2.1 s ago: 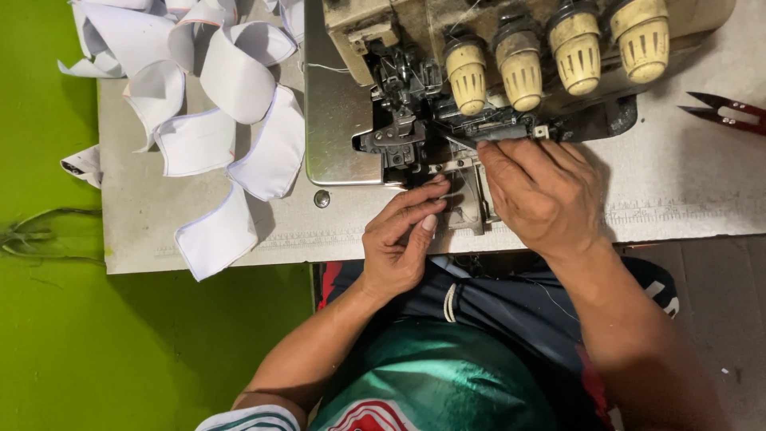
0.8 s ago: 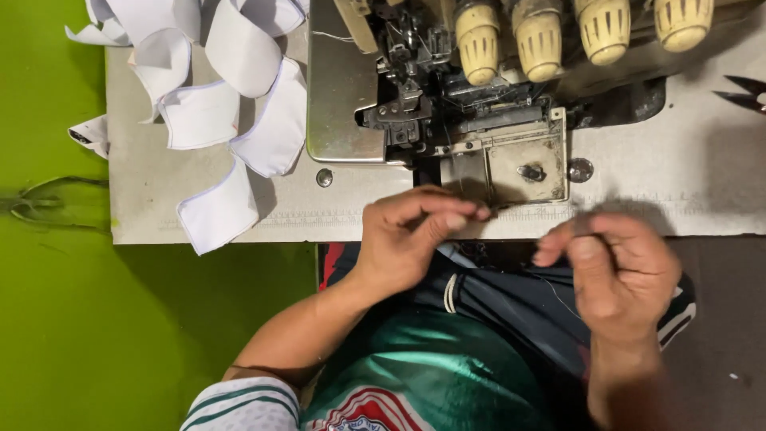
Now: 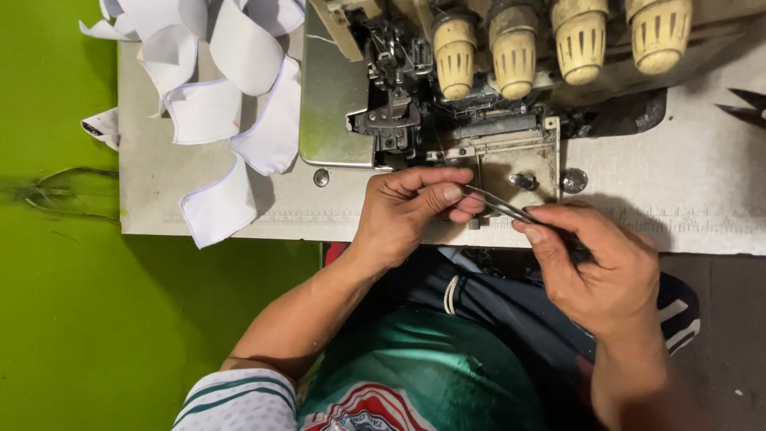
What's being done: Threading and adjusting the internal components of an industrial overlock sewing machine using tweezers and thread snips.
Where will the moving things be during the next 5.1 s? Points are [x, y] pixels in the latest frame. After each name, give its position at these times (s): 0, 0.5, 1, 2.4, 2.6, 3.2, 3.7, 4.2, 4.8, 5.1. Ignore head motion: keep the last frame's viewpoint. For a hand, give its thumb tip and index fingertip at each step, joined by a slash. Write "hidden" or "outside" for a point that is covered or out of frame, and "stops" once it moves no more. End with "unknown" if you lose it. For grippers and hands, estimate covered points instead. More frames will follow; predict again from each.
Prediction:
metal tweezers: [507, 210] [493, 203] [487, 195] [468, 121] stops
left hand: [458, 191]/[470, 174] [461, 198]/[471, 182] [457, 194]/[468, 171] [431, 202]/[440, 184] [432, 203]/[441, 184] [433, 203]/[442, 186] stops
right hand: [532, 229]/[534, 211] [517, 219]/[515, 203] [509, 211]/[509, 196] [489, 133]/[484, 121] [489, 133]/[485, 122] [489, 132]/[485, 123] [490, 131]/[485, 123] [489, 134]/[486, 123] [489, 132]/[481, 124] [486, 138]/[483, 125]

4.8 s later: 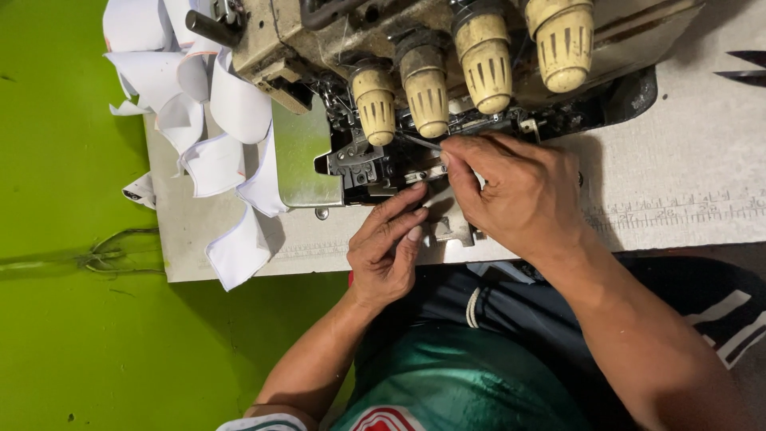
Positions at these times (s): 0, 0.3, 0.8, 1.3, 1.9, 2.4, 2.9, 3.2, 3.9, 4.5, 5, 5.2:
metal tweezers: [425, 144] [426, 147] [427, 146] [426, 145] [426, 143] [424, 141] [430, 140] [427, 140] [427, 142] [421, 142] [392, 144] [408, 141]
shiny metal cloth plate cover: [300, 151] [300, 151] [300, 151] [300, 151] [300, 151] [300, 151] [300, 151] [300, 151] [300, 151] [300, 151] [300, 151] [264, 129]
left hand: [415, 230]/[426, 213] [416, 230]/[427, 212] [417, 230]/[427, 214] [417, 229]/[427, 214] [417, 232]/[427, 214] [418, 230]/[428, 215] [418, 231]/[428, 217] [418, 230]/[430, 217] [417, 231]/[429, 217] [414, 231]/[425, 219] [371, 246]/[369, 210] [335, 232]/[328, 197]
right hand: [452, 152]/[443, 145] [452, 158]/[446, 145] [453, 154]/[447, 145] [451, 152]/[446, 144] [450, 151]/[447, 141] [447, 151]/[446, 140] [450, 153]/[451, 140] [445, 151]/[448, 137] [446, 152]/[446, 141] [439, 150]/[434, 146] [409, 153]/[401, 147] [419, 145]/[411, 139]

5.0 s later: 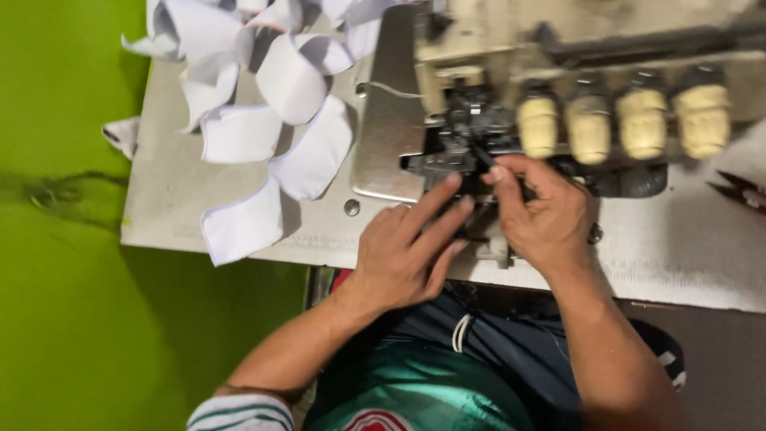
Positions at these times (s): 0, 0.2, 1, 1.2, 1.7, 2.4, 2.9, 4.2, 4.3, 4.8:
metal tweezers: [485, 159] [488, 161] hidden hidden hidden [547, 182] [615, 325] [475, 284] [471, 283] [400, 210]
shiny metal cloth plate cover: [390, 114] [378, 109] [305, 54] stops
left hand: [458, 241]/[472, 207] [420, 221]/[423, 188] [427, 133]/[437, 129] [428, 126]/[437, 133] [431, 114]/[439, 121] [427, 136]/[425, 131] [410, 50]/[407, 76] [363, 98]/[371, 97] [354, 99]/[359, 95] [327, 79]/[337, 94]
right hand: [498, 170]/[492, 163] [498, 167]/[491, 160] [520, 167]/[514, 163] [520, 166]/[513, 162] [518, 170]/[514, 160] [556, 199]/[564, 189] [609, 355]/[623, 331] [468, 303]/[472, 272] [464, 310]/[466, 281] [395, 198]/[413, 197]

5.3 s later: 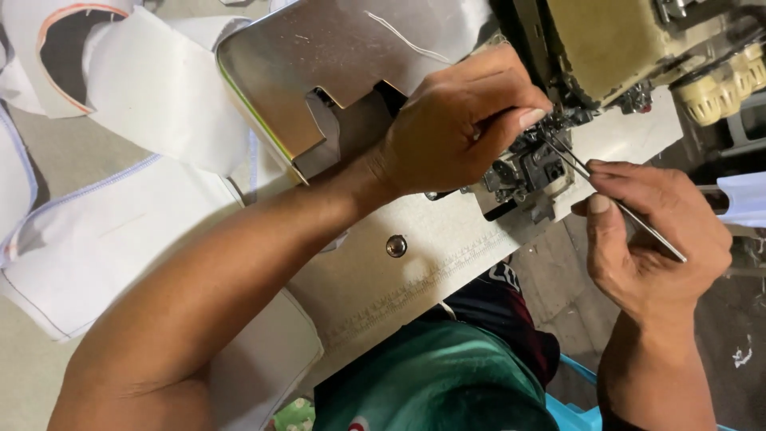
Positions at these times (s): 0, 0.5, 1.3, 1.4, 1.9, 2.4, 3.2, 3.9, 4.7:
metal tweezers: [618, 201] [663, 185] [616, 160] [614, 161] [596, 143] [584, 136] [612, 145] [674, 160] [667, 183]
left hand: [532, 101]/[537, 118] [519, 101]/[540, 111] [524, 105]/[540, 103] [526, 106]/[541, 106] [521, 94]/[537, 103] [519, 93]/[533, 108] [525, 100]/[539, 108] [508, 99]/[503, 137] [523, 75]/[521, 107]
right hand: [596, 194]/[594, 183] [653, 196]/[683, 159] [593, 150]/[615, 115] [586, 151]/[606, 118] [561, 132]/[573, 96] [549, 130]/[563, 87] [638, 136]/[648, 121] [681, 145]/[674, 156] [672, 182]/[686, 174]

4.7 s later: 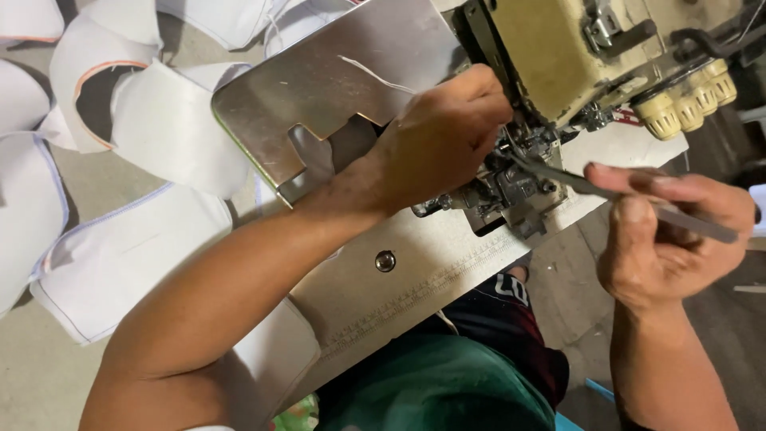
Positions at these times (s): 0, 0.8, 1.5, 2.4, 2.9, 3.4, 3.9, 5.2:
metal tweezers: [628, 201] [688, 261] [610, 208] [539, 187] [556, 168] [570, 170] [571, 169] [616, 153]
left hand: [485, 106]/[484, 135] [472, 87]/[478, 111] [472, 103]/[485, 133] [495, 121]/[500, 126] [466, 127]/[506, 133] [489, 156]/[505, 162] [495, 141]/[474, 169] [486, 129]/[492, 148]
right hand: [633, 200]/[644, 193] [707, 279]/[677, 228] [616, 237]/[594, 214] [553, 209]/[537, 201] [589, 194]/[588, 182] [616, 191]/[598, 182] [599, 189]/[596, 189] [606, 145]/[599, 133]

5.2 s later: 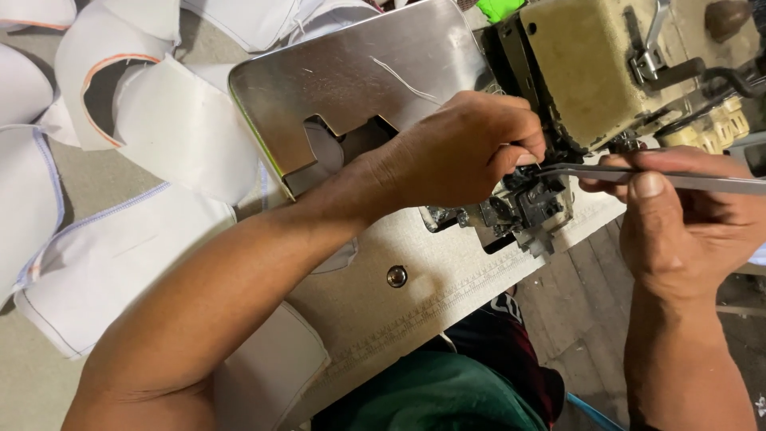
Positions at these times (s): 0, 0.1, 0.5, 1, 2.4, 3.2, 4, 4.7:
metal tweezers: [652, 178] [653, 178] [649, 175] [642, 185] [621, 196] stops
left hand: [519, 147]/[526, 166] [522, 150]/[523, 168] [524, 154]/[522, 173] [542, 142]/[555, 146] [536, 133]/[546, 148] stops
right hand: [643, 170]/[634, 158] [644, 170]/[639, 157] [641, 169]/[634, 158] [619, 181]/[609, 168] [572, 174]/[575, 171] [573, 176]/[579, 169] [578, 173]/[583, 164] [577, 179]/[584, 169]

